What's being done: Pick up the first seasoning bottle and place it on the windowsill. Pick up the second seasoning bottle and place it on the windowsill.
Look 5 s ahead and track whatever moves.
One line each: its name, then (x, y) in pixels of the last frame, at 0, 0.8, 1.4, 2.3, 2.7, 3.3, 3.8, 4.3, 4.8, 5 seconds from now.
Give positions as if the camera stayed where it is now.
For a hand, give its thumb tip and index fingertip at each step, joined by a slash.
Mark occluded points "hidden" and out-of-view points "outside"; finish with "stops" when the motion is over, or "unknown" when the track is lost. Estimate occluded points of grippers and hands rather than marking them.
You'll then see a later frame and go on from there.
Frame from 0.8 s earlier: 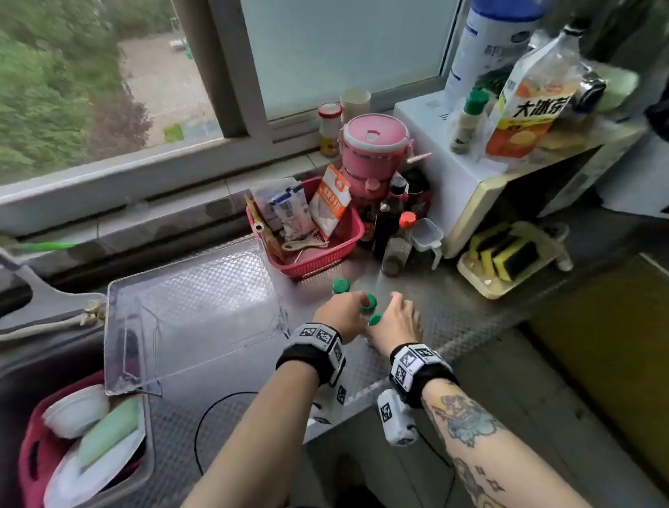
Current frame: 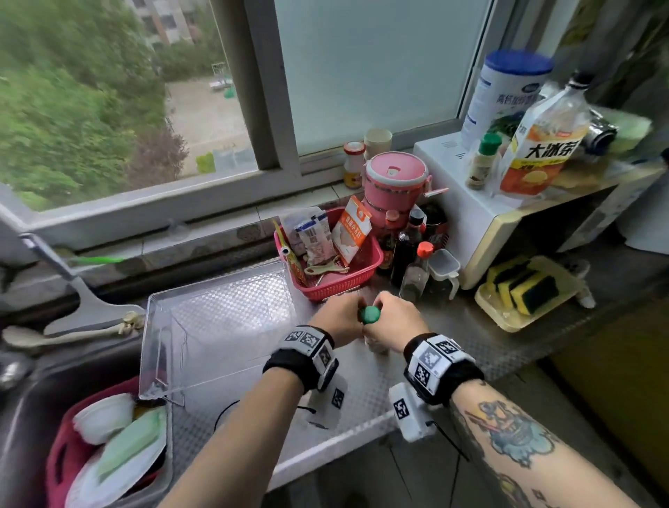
green-capped seasoning bottle with pale contents: (370, 318) (263, 261) stops
green-capped seasoning bottle with brown contents: (383, 333) (383, 333) (383, 333) (383, 333) (383, 333) (384, 329) (318, 296) (233, 278) (240, 269) (239, 268)
left hand: (364, 326)/(363, 315) (253, 262)/(257, 253) (253, 266)/(249, 255) (346, 297)/(345, 291) (373, 333)/(372, 313) (375, 332)/(376, 326) (308, 290)/(311, 286) (219, 278)/(225, 270) (227, 262)/(231, 261) (224, 261)/(228, 259)
right hand: (366, 328)/(373, 315) (264, 268)/(263, 251) (265, 271)/(271, 240) (357, 302)/(365, 280) (381, 345)/(396, 309) (377, 338)/(384, 324) (308, 300)/(318, 283) (230, 284)/(238, 266) (235, 266)/(247, 257) (234, 266)/(244, 255)

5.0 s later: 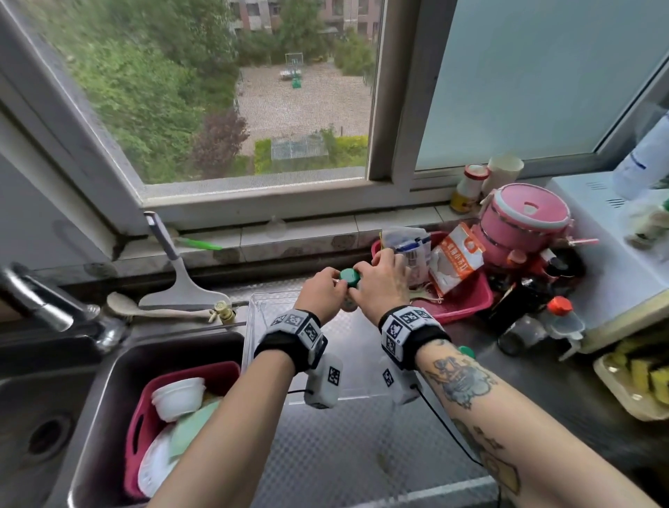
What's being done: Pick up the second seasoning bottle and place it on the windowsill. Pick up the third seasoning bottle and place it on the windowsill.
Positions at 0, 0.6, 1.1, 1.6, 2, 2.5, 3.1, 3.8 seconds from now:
green-capped seasoning bottle: (465, 355) (465, 355) (465, 355) (467, 359) (471, 357) (416, 314) (321, 285) (321, 286)
left hand: (342, 279)/(340, 275) (341, 288)/(340, 287) (454, 350)/(449, 342) (467, 368)/(455, 345) (471, 360)/(467, 350) (421, 315)/(415, 304) (319, 285)/(315, 278) (319, 284)/(313, 283)
right hand: (350, 286)/(358, 274) (371, 295)/(395, 259) (449, 354)/(469, 326) (471, 371)/(473, 341) (473, 363)/(467, 349) (411, 324)/(417, 305) (324, 285)/(328, 270) (325, 290)/(327, 271)

